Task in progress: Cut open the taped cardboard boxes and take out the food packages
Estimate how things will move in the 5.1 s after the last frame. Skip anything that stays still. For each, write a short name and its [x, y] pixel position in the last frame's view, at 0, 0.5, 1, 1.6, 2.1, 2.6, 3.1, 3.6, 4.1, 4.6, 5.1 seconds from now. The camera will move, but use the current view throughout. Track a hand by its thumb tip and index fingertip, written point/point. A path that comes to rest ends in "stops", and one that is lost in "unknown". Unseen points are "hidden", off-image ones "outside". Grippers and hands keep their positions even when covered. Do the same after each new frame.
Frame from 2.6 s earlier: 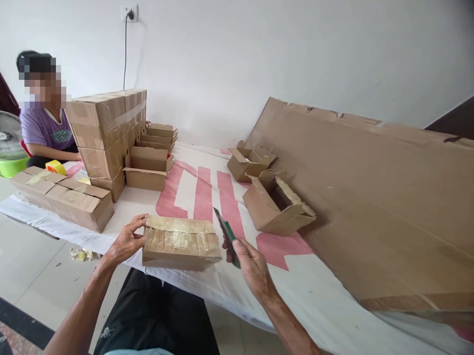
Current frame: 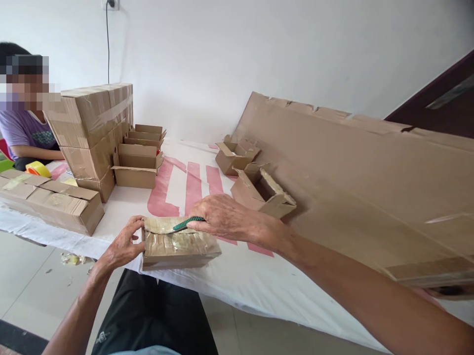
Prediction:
green utility knife: [185, 223] [201, 220] [217, 217] [208, 216] [201, 221] [234, 216] [243, 238] [280, 261] stops
small cardboard box with wide yellowish tape: [179, 244] [180, 244] [182, 244] [183, 245] [183, 244] [179, 242] [184, 243] [183, 243] [173, 241] [168, 237] [167, 236]
purple food package: hidden hidden hidden hidden hidden [174, 227] [179, 230] [182, 239] [173, 242] [169, 237] [169, 236]
left hand: [146, 245]/[153, 233] [148, 245]/[153, 236] [152, 245]/[159, 230] [153, 246]/[162, 232] [152, 248]/[161, 231] [145, 244]/[159, 227] [158, 242]/[162, 220] [164, 263]/[157, 210] [151, 222]/[142, 200] [151, 204]/[141, 208] [148, 202]/[142, 205]

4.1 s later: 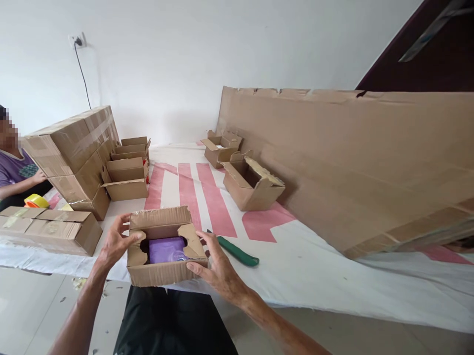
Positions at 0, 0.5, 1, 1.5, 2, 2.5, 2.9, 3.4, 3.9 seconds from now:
small cardboard box with wide yellowish tape: [166, 249] [162, 247] [160, 246] [161, 250] [161, 249] [161, 249] [161, 248] [163, 246] [164, 239]
purple food package: [167, 250] [164, 246] [163, 245] [162, 245] [161, 245] [162, 245] stops
left hand: [142, 234]/[133, 214] [141, 216]/[133, 222] [138, 216]/[134, 219] [141, 216]/[138, 217] [140, 215]/[138, 217] [139, 215]/[139, 217] [137, 213]/[140, 214] [142, 244]/[138, 233] [152, 263]/[146, 227]
right hand: [188, 260]/[194, 232] [184, 259]/[191, 232] [180, 253]/[178, 234] [160, 210]/[157, 214] [158, 208]/[159, 218] [159, 209]/[159, 212] [158, 207]/[162, 213] [162, 215]/[156, 215] [188, 237]/[190, 238]

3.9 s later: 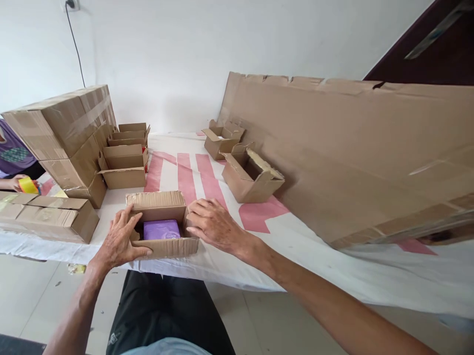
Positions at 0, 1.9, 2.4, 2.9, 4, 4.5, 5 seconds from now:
small cardboard box with wide yellowish tape: [163, 229] [171, 237] [172, 232] [174, 234] [175, 241] stops
purple food package: [161, 231] [162, 231] [161, 226] [170, 226] [171, 219] [154, 194] [154, 187]
left hand: [150, 251]/[144, 216] [162, 255]/[150, 216] [161, 249]/[150, 213] [163, 248]/[151, 211] [159, 213]/[150, 184] [143, 192]/[133, 177] [143, 193]/[143, 180]
right hand: [187, 226]/[189, 227] [166, 222]/[173, 217] [156, 233]/[167, 226] [170, 217]/[183, 212] [179, 200]/[172, 192] [167, 204]/[160, 187] [170, 178]/[167, 174]

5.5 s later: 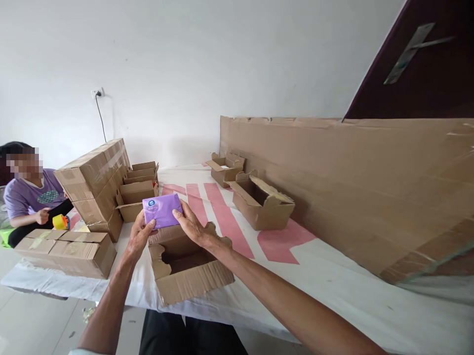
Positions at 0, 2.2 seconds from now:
purple food package: [162, 211] [157, 198]
left hand: [155, 218]/[153, 205] [155, 210]/[142, 190]
right hand: [173, 210]/[171, 198] [177, 211]/[175, 183]

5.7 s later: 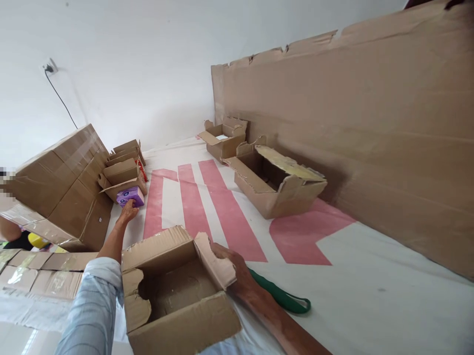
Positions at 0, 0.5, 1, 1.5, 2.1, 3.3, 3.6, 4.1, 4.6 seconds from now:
green utility knife: [276, 293] [276, 293] [276, 293] [276, 293] [276, 293] [247, 277] [246, 278] [246, 278] [243, 275]
small cardboard box with wide yellowish tape: [178, 296] [177, 290] [177, 286] [161, 302] [167, 286] [124, 209] [120, 213] [119, 218] [119, 218]
small cardboard box with clear tape: [65, 275] [65, 275] [65, 275] [65, 275] [65, 275] [65, 275] [65, 275] [82, 279] [106, 292]
left hand: [142, 205]/[138, 201] [144, 204]/[142, 198] [174, 350]/[159, 317] outside [135, 322]/[141, 333] [106, 223]/[108, 216] [100, 226]/[104, 213] [67, 306]/[89, 251] [115, 300]/[116, 259]
right hand: [208, 254]/[213, 265] [207, 262]/[207, 263] [207, 255]/[199, 250] [202, 284]/[193, 264] [211, 306]/[209, 283] [249, 282]/[248, 271] [249, 283]/[248, 273] [248, 282]/[248, 274] [247, 279]/[248, 274]

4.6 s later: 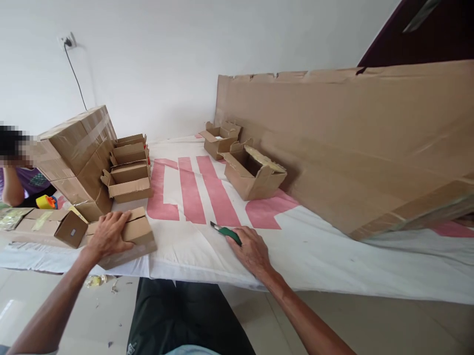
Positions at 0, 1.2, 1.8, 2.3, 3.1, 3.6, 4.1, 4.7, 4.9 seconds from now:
green utility knife: [227, 233] [225, 233] [199, 244] [183, 218] [157, 222] [156, 223] [152, 222] [199, 210] [213, 206]
small cardboard box with clear tape: [123, 238] [149, 246] [150, 246] [140, 248] stops
left hand: [131, 243]/[131, 215] [131, 239]/[131, 235] [129, 243]/[129, 236] [131, 244]/[132, 240] stops
right hand: [228, 236]/[230, 234] [225, 236]/[227, 236] [196, 236]/[195, 238] [185, 222]/[186, 223] [161, 223]/[170, 229] [162, 224]/[173, 229] [162, 217]/[174, 223] unknown

